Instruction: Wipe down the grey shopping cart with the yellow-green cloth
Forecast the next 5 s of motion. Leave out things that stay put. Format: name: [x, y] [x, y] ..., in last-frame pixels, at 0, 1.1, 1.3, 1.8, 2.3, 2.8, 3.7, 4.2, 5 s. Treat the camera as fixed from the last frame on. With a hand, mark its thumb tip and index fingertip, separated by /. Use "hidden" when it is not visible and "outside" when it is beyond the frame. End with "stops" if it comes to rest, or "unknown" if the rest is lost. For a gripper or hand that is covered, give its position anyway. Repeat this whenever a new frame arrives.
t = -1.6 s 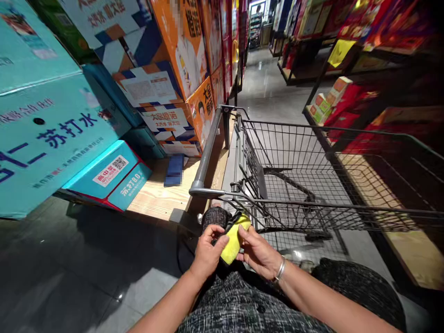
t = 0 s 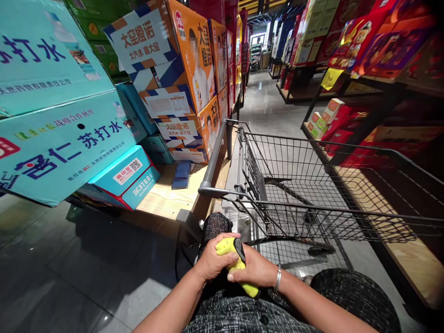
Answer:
yellow-green cloth: [234, 259] [218, 177] [205, 195] [259, 212] [230, 197] [246, 203] [259, 178] [308, 180] [276, 210]
grey wire shopping cart: [307, 188] [297, 186] [298, 184] [297, 183] [297, 180] [302, 180] [304, 174] [297, 174] [294, 172]
left hand: [240, 258]/[238, 239] [220, 195]/[206, 176] [218, 199]/[209, 181] [202, 187]/[210, 181] [199, 174]/[219, 182] [210, 173]/[218, 176] [249, 176]/[244, 177] [245, 181]/[242, 182] [245, 177]/[240, 179]
right hand: [229, 279]/[222, 251] [232, 183]/[215, 165] [219, 198]/[202, 195] [261, 217]/[253, 221] [237, 209]/[225, 209] [249, 215]/[238, 214] [270, 186]/[255, 177] [318, 199]/[314, 174] [275, 215]/[268, 214]

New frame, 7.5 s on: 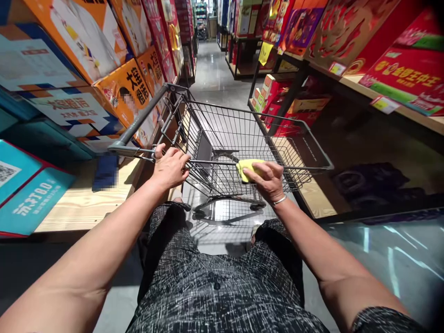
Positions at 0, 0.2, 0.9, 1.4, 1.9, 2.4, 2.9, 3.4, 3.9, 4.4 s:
yellow-green cloth: [248, 170] [244, 179] [229, 161] [290, 157] [257, 158] [302, 155] [261, 150] [299, 157] [284, 171] [274, 181]
grey wire shopping cart: [232, 150] [236, 149] [236, 148] [232, 146] [228, 145] [235, 145] [234, 134] [238, 136] [239, 133] [242, 132]
left hand: [190, 169]/[192, 161] [206, 175]/[211, 158] [218, 172]/[221, 163] [222, 172]/[223, 161] [224, 171]/[227, 162] [234, 172]/[237, 161] [225, 148]/[222, 150] [220, 139]/[215, 143] [236, 154]/[240, 143] [259, 159]/[264, 155]
right hand: [251, 177]/[242, 172] [248, 184]/[241, 181] [238, 169]/[226, 156] [297, 166]/[292, 153] [266, 168]/[257, 152] [307, 161]/[300, 154] [272, 161]/[263, 146] [303, 168]/[299, 152] unknown

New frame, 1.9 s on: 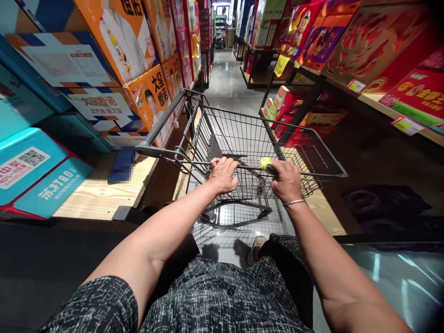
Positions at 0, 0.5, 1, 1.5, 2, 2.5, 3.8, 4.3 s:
yellow-green cloth: [268, 166] [315, 168] [273, 159] [311, 170] [295, 183] [282, 192] [306, 190] [284, 206]
grey wire shopping cart: [241, 152] [248, 152] [247, 141] [251, 143] [252, 140] [255, 140] [257, 141] [261, 139]
left hand: [235, 177]/[238, 168] [244, 178]/[248, 168] [237, 154]/[233, 156] [232, 145]/[227, 148] [248, 161]/[252, 151] [270, 168]/[276, 164] [275, 165]/[276, 164] [269, 157]/[264, 158]
right hand: [277, 178]/[269, 161] [320, 175]/[313, 168] [284, 172]/[276, 155] [315, 182]/[313, 165] unknown

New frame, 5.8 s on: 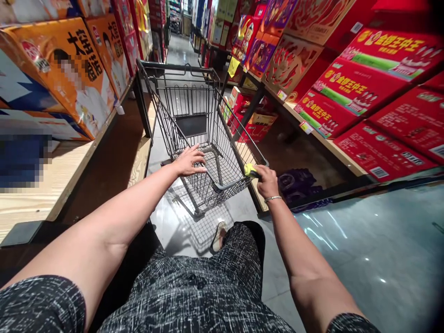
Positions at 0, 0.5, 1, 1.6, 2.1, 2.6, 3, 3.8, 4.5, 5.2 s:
yellow-green cloth: [251, 171] [206, 191] [197, 209] [201, 210] [187, 182] [237, 171] [198, 198] [204, 198] [221, 172] [216, 183]
grey wire shopping cart: [203, 134] [201, 135] [200, 138] [198, 139] [198, 139] [196, 139] [193, 139] [193, 139] [191, 137] [189, 135]
left hand: [207, 172]/[204, 167] [201, 171]/[199, 166] [193, 164]/[189, 165] [183, 171]/[190, 163] [181, 169]/[187, 158] [173, 167]/[181, 154] [182, 177]/[178, 182] [177, 174]/[179, 173] [185, 186]/[188, 177] [178, 176]/[178, 174]
right hand: [261, 181]/[251, 167] [211, 198]/[200, 191] [195, 217]/[187, 215] [199, 214]/[196, 214] [195, 185]/[184, 178] [246, 183]/[241, 165] [197, 203]/[191, 202] [202, 201]/[198, 200] [232, 178]/[220, 167] [217, 187]/[219, 178]

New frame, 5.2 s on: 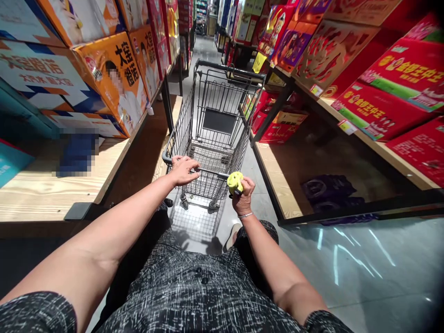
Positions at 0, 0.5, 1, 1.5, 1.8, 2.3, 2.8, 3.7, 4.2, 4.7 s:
yellow-green cloth: [235, 183] [217, 196] [228, 167] [233, 151] [207, 185] [217, 170] [208, 190] [257, 147] [209, 174] [206, 196]
grey wire shopping cart: [211, 134] [215, 131] [219, 129] [215, 130] [216, 131] [218, 131] [217, 132] [226, 138] [232, 145] [233, 146]
left hand: [199, 174]/[199, 172] [199, 160]/[191, 166] [222, 179]/[225, 174] [208, 169]/[205, 174] [203, 166]/[198, 172] [202, 164]/[195, 173] [197, 162]/[194, 174] [189, 156]/[183, 173] [188, 164]/[192, 176] [185, 162]/[189, 174]
right hand: [236, 188]/[239, 179] [220, 199]/[215, 200] [240, 176]/[231, 164] [237, 158]/[235, 146] [210, 191]/[206, 183] [223, 174]/[218, 168] [218, 193]/[209, 189] [264, 157]/[260, 146] [214, 181]/[204, 177] [205, 202]/[200, 203]

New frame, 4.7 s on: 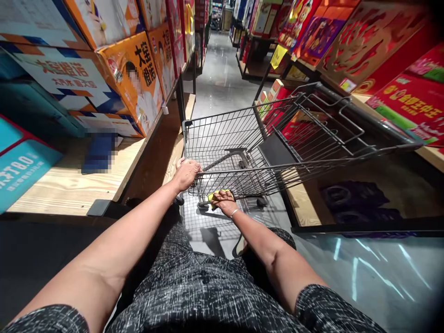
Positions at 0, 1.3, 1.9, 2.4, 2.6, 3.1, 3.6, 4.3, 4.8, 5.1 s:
yellow-green cloth: [218, 197] [274, 159] [226, 163] [257, 157] [232, 161] [227, 191] [249, 168] [253, 166] [227, 154] [270, 159]
grey wire shopping cart: [250, 148] [246, 147] [250, 148] [250, 146] [246, 145] [249, 144] [247, 144] [244, 143] [247, 142] [243, 141]
left hand: [199, 163]/[203, 176] [192, 164]/[197, 162] [208, 173]/[210, 160] [204, 170]/[211, 158] [215, 164]/[221, 155] [212, 158]/[215, 159] [210, 152]/[213, 152] [215, 164]/[227, 155] [218, 165]/[225, 157] [219, 160]/[222, 155]
right hand: [216, 204]/[211, 204] [281, 171]/[279, 154] [238, 173]/[228, 160] [264, 171]/[259, 153] [237, 169]/[229, 159] [226, 197]/[221, 193] [254, 173]/[247, 163] [260, 171]/[254, 162] [237, 165]/[230, 150] [280, 172]/[274, 154]

